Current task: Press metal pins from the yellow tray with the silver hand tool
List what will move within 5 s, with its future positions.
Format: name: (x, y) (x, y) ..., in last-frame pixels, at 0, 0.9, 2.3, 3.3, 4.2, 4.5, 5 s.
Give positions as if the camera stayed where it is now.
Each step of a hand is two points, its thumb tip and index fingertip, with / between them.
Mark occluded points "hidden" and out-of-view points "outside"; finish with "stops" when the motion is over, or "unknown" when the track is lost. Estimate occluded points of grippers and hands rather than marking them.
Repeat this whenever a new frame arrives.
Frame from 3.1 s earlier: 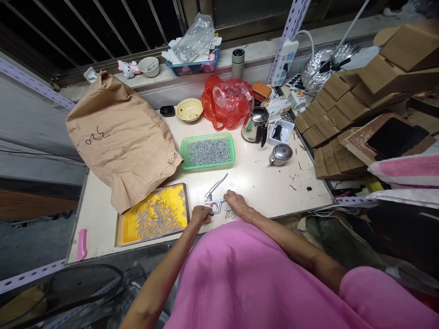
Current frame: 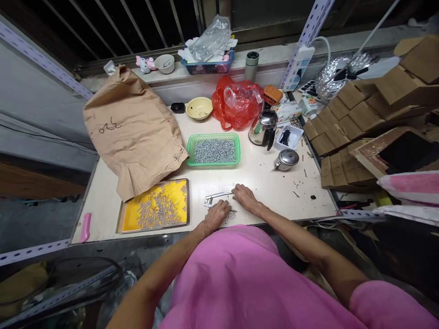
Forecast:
silver hand press pliers: (218, 198) (216, 200) (217, 204) (217, 202) (217, 204) (222, 203) (228, 203)
left hand: (227, 212)/(231, 209) (179, 214)/(182, 211) (198, 213)/(200, 212) (212, 213)/(206, 216) (213, 216)/(208, 218) (219, 209)/(219, 205) (227, 209)/(230, 198)
right hand: (235, 196)/(234, 194) (209, 215)/(211, 217) (231, 210)/(227, 210) (232, 210)/(226, 209) (226, 210)/(225, 194) (225, 208)/(226, 198) (232, 209)/(233, 198)

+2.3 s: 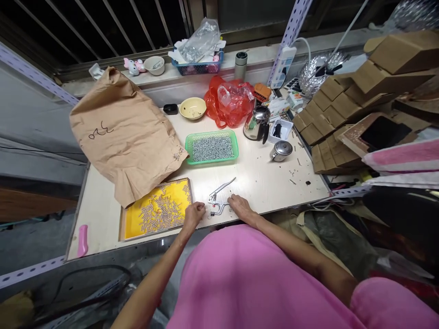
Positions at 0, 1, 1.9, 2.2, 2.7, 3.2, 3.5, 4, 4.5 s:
silver hand press pliers: (219, 200) (220, 198) (220, 200) (224, 198) (231, 197) (229, 198) (224, 195) (217, 197) (219, 197)
left hand: (203, 210)/(204, 209) (216, 209)/(211, 212) (218, 211)/(213, 214) (223, 204)/(222, 200) (230, 203)/(232, 193) (232, 196)/(231, 197) (231, 201)/(234, 195) (233, 215)/(239, 208) (185, 211)/(188, 210)
right hand: (234, 204)/(230, 204) (236, 204)/(230, 204) (230, 205)/(227, 189) (228, 202)/(228, 193) (235, 203)/(235, 192) (236, 194)/(236, 197) (236, 200)/(235, 191) (228, 187)/(225, 188) (215, 211)/(217, 212)

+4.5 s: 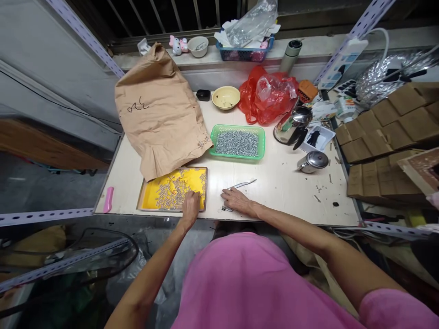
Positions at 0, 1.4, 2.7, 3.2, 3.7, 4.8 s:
silver hand press pliers: (233, 192) (234, 179) (236, 184) (237, 193) stops
left hand: (199, 196)/(201, 196) (219, 193)/(216, 197) (230, 192)/(225, 196) (235, 202)/(229, 206) stops
right hand: (227, 204)/(229, 206) (233, 200)/(231, 198) (251, 191)/(244, 190) (251, 200)/(245, 199) (251, 200)/(245, 199) (246, 201)/(242, 178)

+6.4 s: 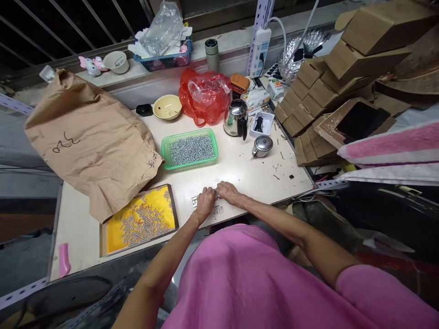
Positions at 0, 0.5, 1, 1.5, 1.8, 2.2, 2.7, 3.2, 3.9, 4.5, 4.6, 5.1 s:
silver hand press pliers: (211, 197) (210, 197) (204, 199) (200, 200) (195, 208) (198, 209) (204, 202) (204, 203) (203, 204) (202, 205) (203, 205) (211, 201)
left hand: (215, 198)/(216, 195) (213, 199)/(216, 192) (221, 216)/(223, 205) (184, 226)/(188, 224) (169, 219)/(171, 218) (169, 218)/(171, 217) (178, 213)/(180, 212) (197, 211)/(195, 218) (198, 215)/(197, 219) (197, 214)/(196, 220) (198, 213)/(197, 214) (211, 208)/(211, 194)
right hand: (219, 195)/(219, 193) (219, 199)/(217, 191) (217, 180)/(215, 182) (194, 215)/(195, 216) (183, 200)/(183, 200) (200, 193)/(197, 189) (215, 208)/(213, 206) (215, 207)/(213, 206) (214, 211)/(206, 188) (213, 208)/(210, 196) (213, 207)/(211, 197) (219, 206)/(216, 193)

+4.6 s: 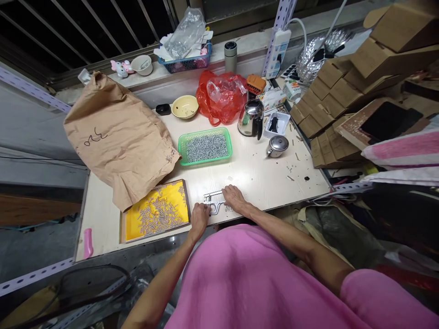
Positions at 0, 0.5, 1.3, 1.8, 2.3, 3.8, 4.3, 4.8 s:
silver hand press pliers: (215, 200) (224, 197) (223, 198) (214, 199) (213, 198) (216, 200) stops
left hand: (211, 207)/(209, 209) (223, 204)/(224, 190) (223, 201)/(226, 197) (233, 219)/(236, 205) (206, 221)/(209, 221) (211, 211)/(210, 214) stops
right hand: (225, 203)/(223, 193) (231, 202)/(228, 189) (231, 201)/(230, 195) (229, 182)/(227, 184) (207, 214)/(209, 215) (227, 205)/(225, 204) stops

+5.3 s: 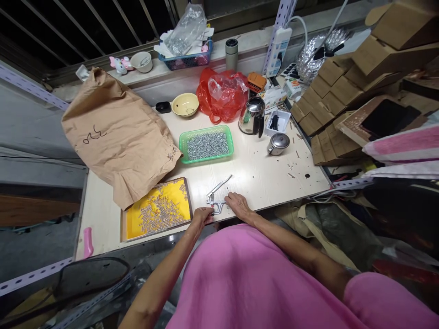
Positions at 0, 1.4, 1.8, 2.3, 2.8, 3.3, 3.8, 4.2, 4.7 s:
right hand: (228, 202)/(227, 202) (229, 205)/(223, 181) (228, 203)/(224, 183) (229, 205)/(224, 184) (229, 204)/(226, 189) (232, 192)/(229, 189) (234, 190)/(230, 191) (229, 212)/(228, 190) (231, 209)/(229, 193)

